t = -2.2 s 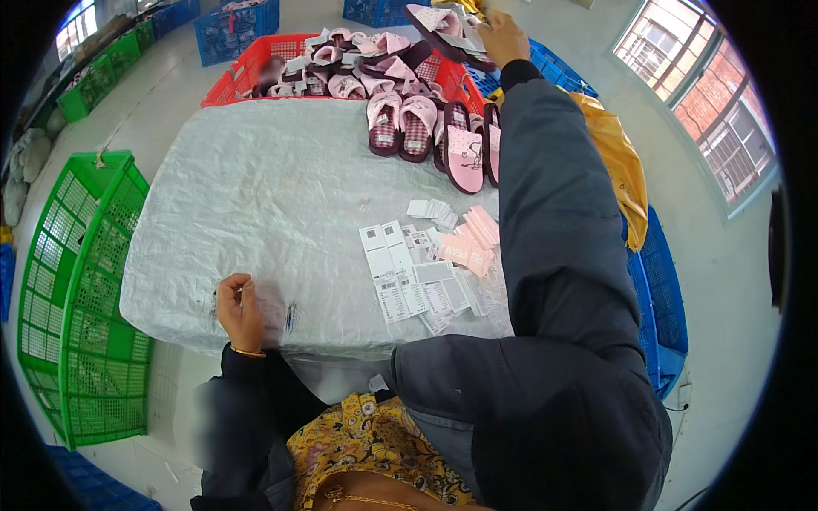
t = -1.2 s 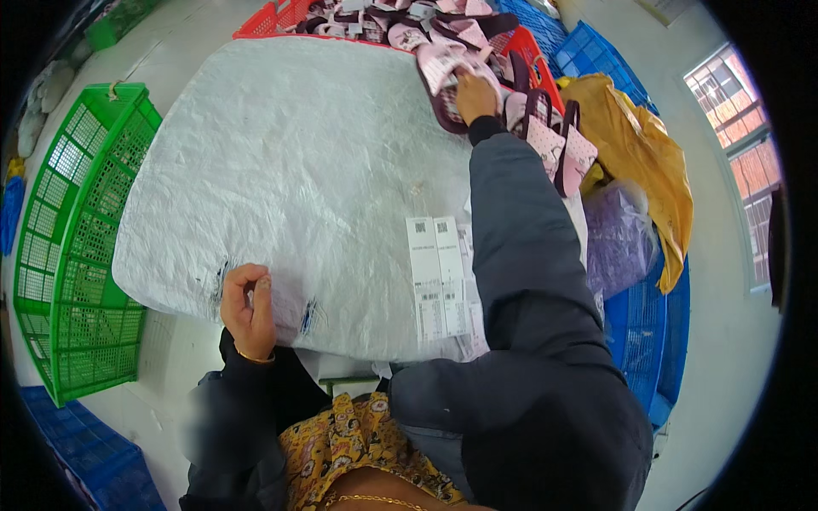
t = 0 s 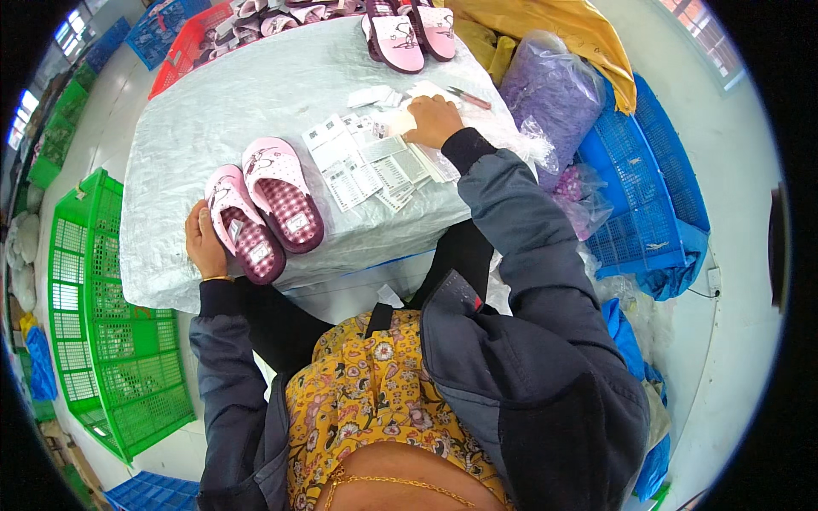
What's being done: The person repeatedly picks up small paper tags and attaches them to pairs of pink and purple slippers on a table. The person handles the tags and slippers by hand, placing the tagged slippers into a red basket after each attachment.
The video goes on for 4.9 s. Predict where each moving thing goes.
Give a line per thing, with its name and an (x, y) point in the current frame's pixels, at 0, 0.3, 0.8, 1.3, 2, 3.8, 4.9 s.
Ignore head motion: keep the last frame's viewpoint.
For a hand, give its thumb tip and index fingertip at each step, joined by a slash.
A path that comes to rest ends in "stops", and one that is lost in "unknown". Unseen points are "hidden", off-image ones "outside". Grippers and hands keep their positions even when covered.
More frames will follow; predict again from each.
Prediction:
pink paper tag: (404, 121) (401, 117) (397, 89) (372, 172) (469, 149) (470, 159) (471, 200)
thin white tag string: hidden hidden hidden hidden hidden (442, 297) (484, 233)
left hand: (201, 212)/(204, 203) (200, 212)/(202, 204) (173, 203)/(170, 193) (342, 158)/(349, 159) (462, 125)/(464, 131) (468, 137)/(467, 145) (456, 205)/(457, 200)
right hand: (411, 136)/(411, 112) (407, 123)/(410, 105) (411, 97)/(419, 97) (383, 192)/(390, 183) (455, 201)/(461, 194) (447, 292)/(446, 283) (480, 210)/(481, 190)

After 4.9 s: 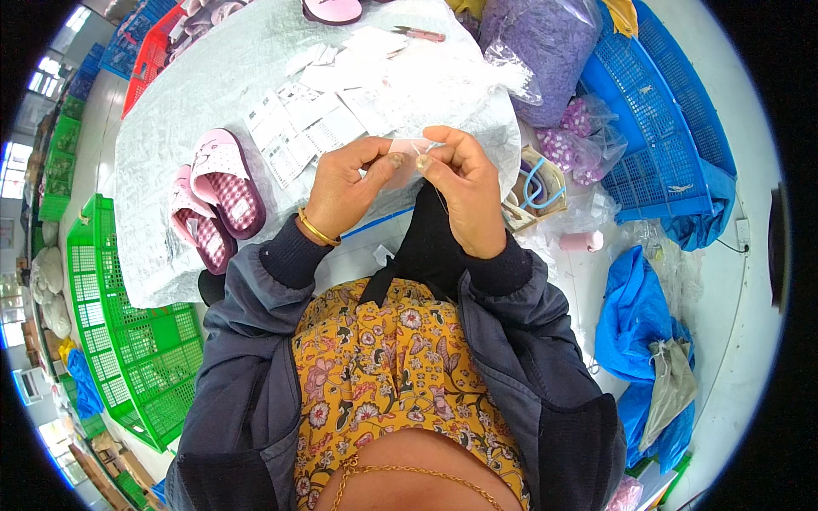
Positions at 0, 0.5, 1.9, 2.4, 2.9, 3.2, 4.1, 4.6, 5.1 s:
pink paper tag: (409, 152) (406, 157) (401, 174) (402, 182) (384, 213) (379, 205) hidden hidden hidden
thin white tag string: (435, 189) (440, 205) (424, 215) (427, 233) (395, 216) (388, 213) (369, 203) (331, 189) (313, 210)
long white printed label: (271, 148) (271, 148) (271, 148) (271, 148) (271, 148) (271, 148) (272, 146) (281, 170) (295, 216)
left hand: (395, 160)/(400, 153) (391, 167)/(397, 156) (380, 188)/(393, 169) (387, 196)/(395, 179) (378, 194)/(375, 194) (375, 193)/(371, 193) (298, 184)/(291, 175) (288, 225)/(289, 220) (298, 236)/(296, 224)
right hand: (424, 162)/(427, 137) (422, 167)/(421, 142) (411, 188)/(403, 160) (407, 187)/(404, 174) (396, 219)/(398, 207) (384, 206)/(386, 195) (375, 211)/(377, 208) (334, 196)/(341, 197) (316, 213)/(319, 208)

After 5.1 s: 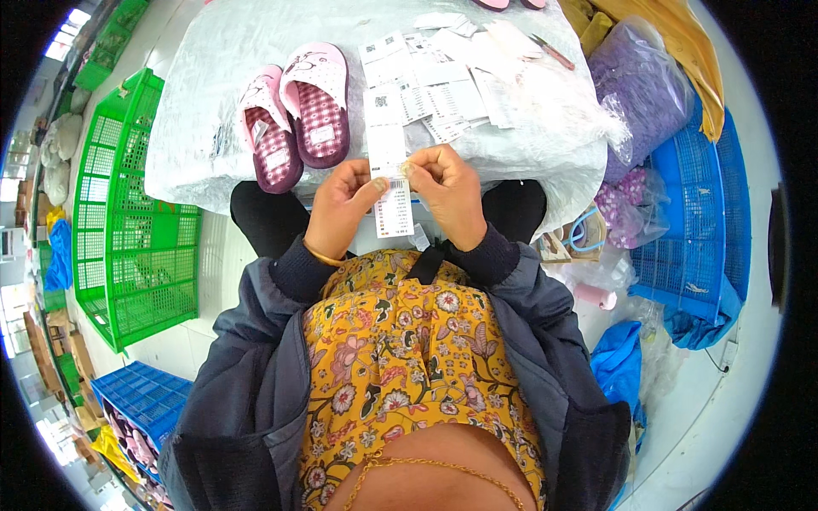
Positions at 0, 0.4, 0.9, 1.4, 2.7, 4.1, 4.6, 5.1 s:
thin white tag string: (405, 166) (407, 167) (410, 169) (412, 171) (403, 191) (434, 137) (428, 136) (414, 135)
long white printed label: (387, 164) (387, 174) (391, 185) (391, 190) (399, 211) (421, 166) (431, 160) (422, 157)
left hand: (380, 185)/(379, 172) (383, 192)/(385, 187) (384, 194)/(379, 175) (386, 174)/(386, 171) (394, 184)/(393, 186) (401, 119)/(395, 117) (375, 85)/(369, 88) (403, 123)/(404, 122)
right hand: (407, 169)/(411, 167) (406, 178)/(409, 168) (410, 188)/(413, 177) (416, 187)/(419, 172) (413, 199)/(419, 185) (435, 153)/(444, 131) (428, 151)/(442, 123) (421, 143)/(436, 109)

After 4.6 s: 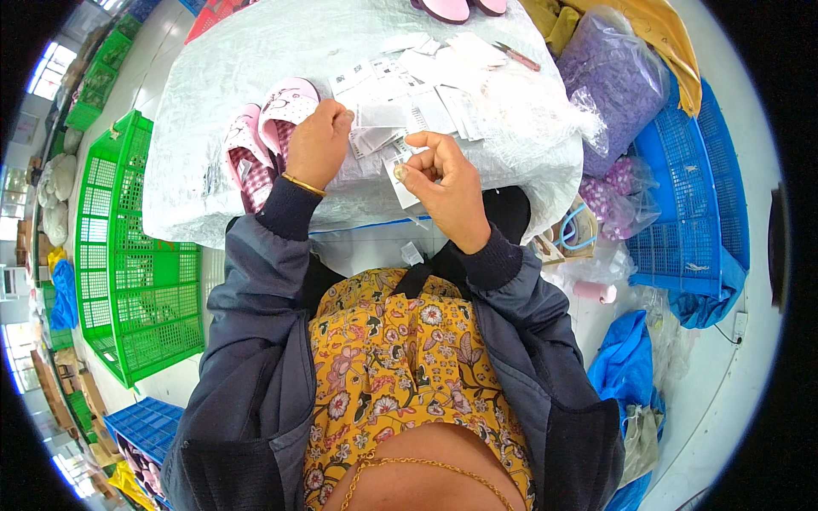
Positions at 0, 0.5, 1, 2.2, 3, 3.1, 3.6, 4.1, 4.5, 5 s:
thin white tag string: (399, 158) (385, 159) (388, 162) (383, 188) hidden hidden hidden hidden hidden (414, 165)
long white printed label: (403, 181) (394, 180) (399, 181) (385, 210) (419, 222) (424, 216) (421, 219) (413, 228) (415, 228) (419, 203)
small white square tag: hidden hidden hidden hidden (386, 47) (392, 48) (384, 45) (370, 59) (365, 57) (390, 155)
left hand: (346, 115)/(342, 118) (374, 149)/(375, 148) (377, 158)/(375, 151) (370, 187)/(366, 188) (386, 61)/(390, 38) (386, 62)/(391, 40) (389, 42)/(382, 28) (357, 46)/(371, 58) (361, 51)/(355, 55) (367, 141)/(396, 130)
right hand: (400, 173)/(410, 144) (392, 167)/(404, 132) (393, 169)/(403, 136) (392, 200)/(394, 193) (428, 220)/(421, 207) (430, 217)/(424, 205) (426, 220)/(418, 207) (417, 226)/(409, 211) (422, 219)/(416, 207) (422, 178)/(421, 160)

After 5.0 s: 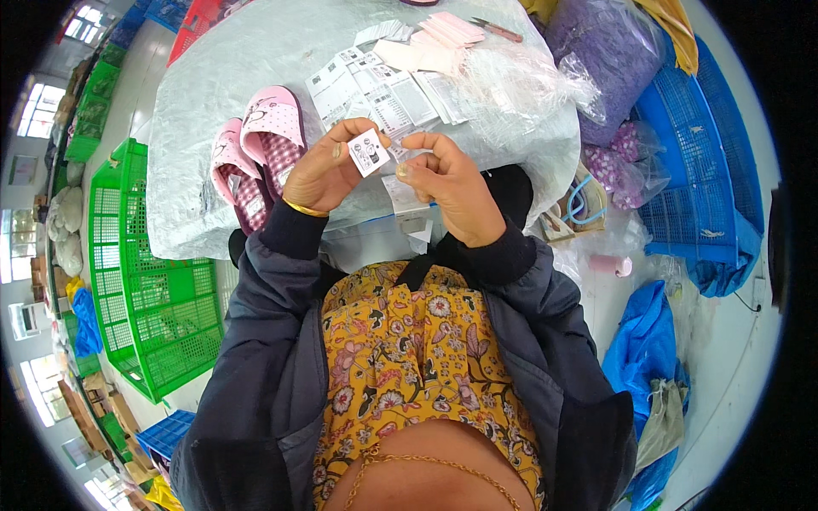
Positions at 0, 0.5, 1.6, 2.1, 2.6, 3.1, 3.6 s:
pair of pink slippers with plaid insoles: (258, 151) (258, 151) (258, 151) (258, 151) (263, 163) (271, 163) (274, 162)
pink paper tag: hidden hidden hidden hidden (282, 243) (312, 232) (320, 223)
thin white tag string: (395, 158) (392, 171) (377, 192) (353, 197) (302, 212) (291, 180) (295, 179)
long white printed label: (405, 197) (404, 214) (393, 235) (363, 227) (289, 231) (313, 231) (324, 221)
small white square tag: (368, 152) (375, 170) (395, 201) (362, 212) hidden hidden hidden
left hand: (340, 142)/(373, 125) (352, 170)/(379, 143) (366, 189)/(365, 188) (335, 198)/(333, 187) (252, 157)/(257, 146) (263, 149)/(268, 144) (266, 150)/(273, 140)
right hand: (403, 171)/(402, 151) (395, 177)/(390, 161) (397, 200)/(393, 191) (363, 208)/(365, 201) (295, 213)/(294, 203) (283, 160)/(291, 146) (283, 159)/(293, 144)

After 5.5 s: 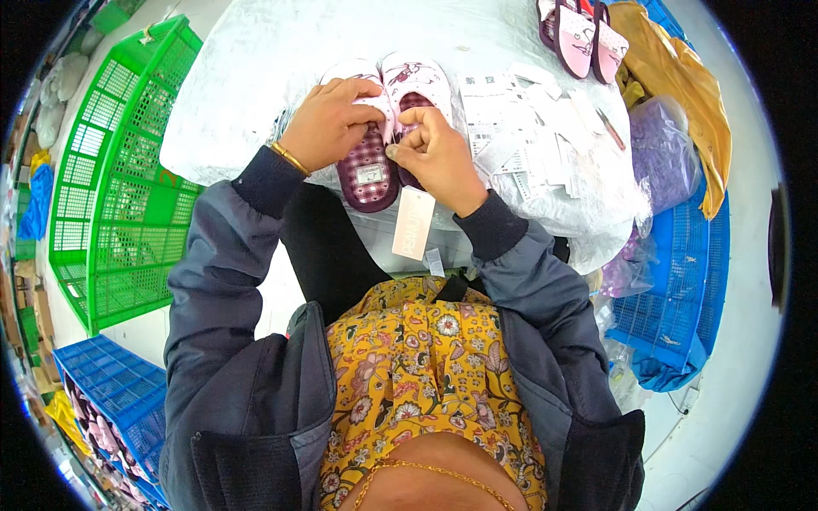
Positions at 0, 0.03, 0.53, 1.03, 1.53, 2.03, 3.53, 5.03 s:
thin white tag string: (403, 176) (402, 176) (395, 158) (394, 146) (384, 132) (392, 118) stops
left hand: (359, 125)/(376, 119) (361, 124)/(379, 118) (358, 123)/(381, 115) (365, 119)/(380, 112) (379, 122)/(379, 115) (385, 119)/(377, 112) (392, 119)/(375, 112) (385, 119)/(377, 112)

